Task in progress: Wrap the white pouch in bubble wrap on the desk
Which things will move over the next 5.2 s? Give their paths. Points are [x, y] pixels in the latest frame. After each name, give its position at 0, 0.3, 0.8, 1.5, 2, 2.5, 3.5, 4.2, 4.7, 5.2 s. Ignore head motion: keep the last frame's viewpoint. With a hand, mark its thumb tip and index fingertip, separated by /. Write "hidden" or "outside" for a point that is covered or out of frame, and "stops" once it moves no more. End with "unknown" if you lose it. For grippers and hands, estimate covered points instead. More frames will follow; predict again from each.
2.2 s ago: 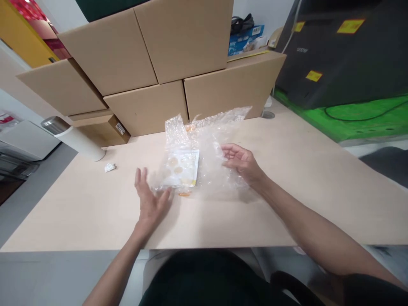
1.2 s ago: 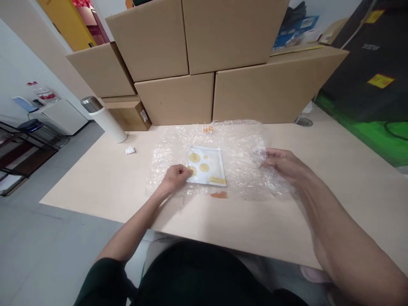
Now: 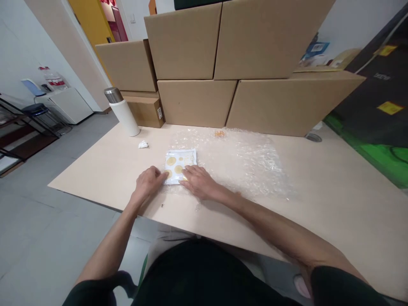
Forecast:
white pouch with yellow circles: [180, 166] [185, 161] [222, 161] [241, 159] [263, 159] [264, 162] [233, 166] [232, 160] stops
clear bubble wrap sheet: [222, 164] [223, 162] [234, 160] [242, 161] [259, 157] [258, 157] [229, 175] stops
left hand: [168, 173]/[160, 176] [174, 162]/[170, 169] [225, 172]/[221, 178] [211, 151]/[208, 147] [262, 178]/[268, 170] [260, 177]/[265, 169] unknown
right hand: [180, 181]/[180, 177] [183, 170]/[180, 174] [229, 173]/[225, 174] [229, 158]/[223, 164] [283, 166]/[281, 161] [256, 148]/[263, 147] [237, 158]/[235, 149] [236, 189]/[236, 155] [238, 190]/[236, 154] [244, 184]/[242, 154]

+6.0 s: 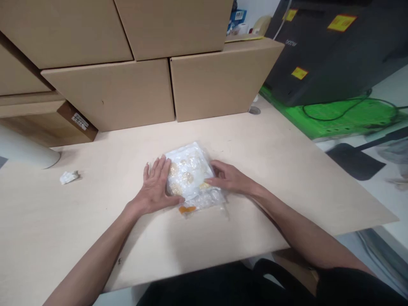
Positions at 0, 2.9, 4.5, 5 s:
white pouch with yellow circles: [189, 172] [148, 201] [181, 191] [135, 204]
clear bubble wrap sheet: [193, 178] [184, 201] [194, 181] [192, 182]
left hand: [183, 199]/[171, 159] [102, 216]/[107, 211] [161, 202]/[160, 214] [108, 223]/[111, 232]
right hand: [205, 182]/[203, 167] [246, 146]/[215, 158] [231, 159]/[234, 157] unknown

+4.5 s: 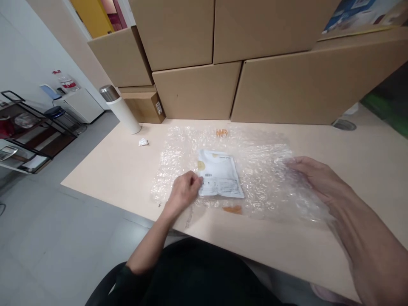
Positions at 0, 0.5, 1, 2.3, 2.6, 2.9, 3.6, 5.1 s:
white pouch with yellow circles: [219, 174] [179, 172] [178, 173] [210, 169] [205, 171] [218, 165] [253, 157] [227, 165]
clear bubble wrap sheet: [233, 173] [231, 172] [230, 172] [229, 162] [227, 167] [235, 163] [252, 153] [229, 172]
left hand: [200, 176]/[196, 185] [160, 176]/[159, 183] [159, 176]/[159, 182] [228, 189]/[224, 176] [204, 175]/[194, 159] [204, 165]/[201, 152] [268, 180]/[270, 163] [215, 153]/[203, 140]

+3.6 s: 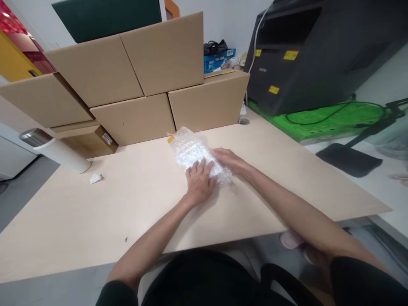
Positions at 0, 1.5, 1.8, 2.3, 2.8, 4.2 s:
white pouch with yellow circles: [199, 162] [183, 176] [183, 176] [183, 177] [183, 177] [158, 170]
clear bubble wrap sheet: [199, 159] [188, 181] [187, 182] [187, 184] [187, 184] [180, 170]
left hand: [214, 177]/[212, 163] [170, 169]/[159, 161] [168, 170]/[167, 161] [175, 197]/[168, 161] [176, 197]/[170, 162] [142, 176]/[148, 165]
right hand: [207, 153]/[209, 156] [191, 162]/[194, 158] [193, 168]/[191, 158] [195, 191]/[188, 163] [195, 193]/[188, 162] [196, 167]/[201, 168]

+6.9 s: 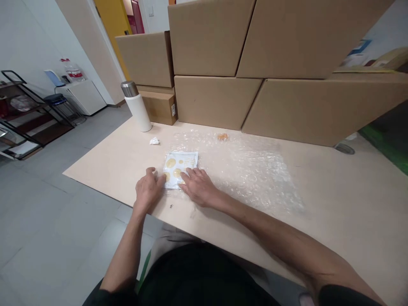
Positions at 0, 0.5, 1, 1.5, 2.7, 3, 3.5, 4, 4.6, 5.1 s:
white pouch with yellow circles: [180, 169] [207, 166] [213, 165] [233, 170] [256, 161] [271, 182] [261, 182] [242, 171] stops
clear bubble wrap sheet: [229, 171] [231, 168] [233, 165] [240, 165] [251, 156] [258, 171] [253, 188] [241, 178] [240, 181] [240, 182]
left hand: [163, 174]/[157, 172] [200, 168]/[206, 168] [221, 185]/[218, 174] [229, 165]/[225, 153] [282, 189]/[276, 173] [267, 162]/[263, 139] [246, 169]/[246, 161] [233, 158]/[218, 143] [232, 186]/[229, 151] [231, 184]/[229, 150]
right hand: [180, 185]/[180, 177] [209, 166]/[202, 174] [221, 170]/[219, 176] [238, 164]/[229, 169] [259, 145]/[262, 142] [273, 153]/[271, 145] [278, 146]/[284, 141] [245, 165]/[248, 149] [251, 188]/[250, 151] [249, 188]/[251, 151]

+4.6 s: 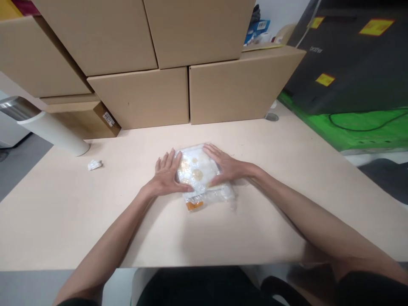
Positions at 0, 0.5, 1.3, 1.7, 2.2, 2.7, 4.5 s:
white pouch with yellow circles: [199, 170] [199, 170] [200, 170] [198, 172] [193, 171] [195, 184] [172, 183]
clear bubble wrap sheet: [203, 178] [202, 177] [203, 177] [202, 178] [195, 178] [194, 178] [202, 182]
left hand: [192, 190]/[182, 153] [192, 188]/[181, 152] [191, 196]/[185, 157] [178, 164]/[172, 159] [168, 156]/[165, 171] [171, 158]/[173, 149] [180, 198]/[166, 171]
right hand: [208, 186]/[200, 147] [207, 187]/[201, 147] [211, 190]/[204, 151] [217, 162]/[219, 153] [207, 163]/[215, 161] [216, 167]/[210, 158] [215, 163]/[224, 146]

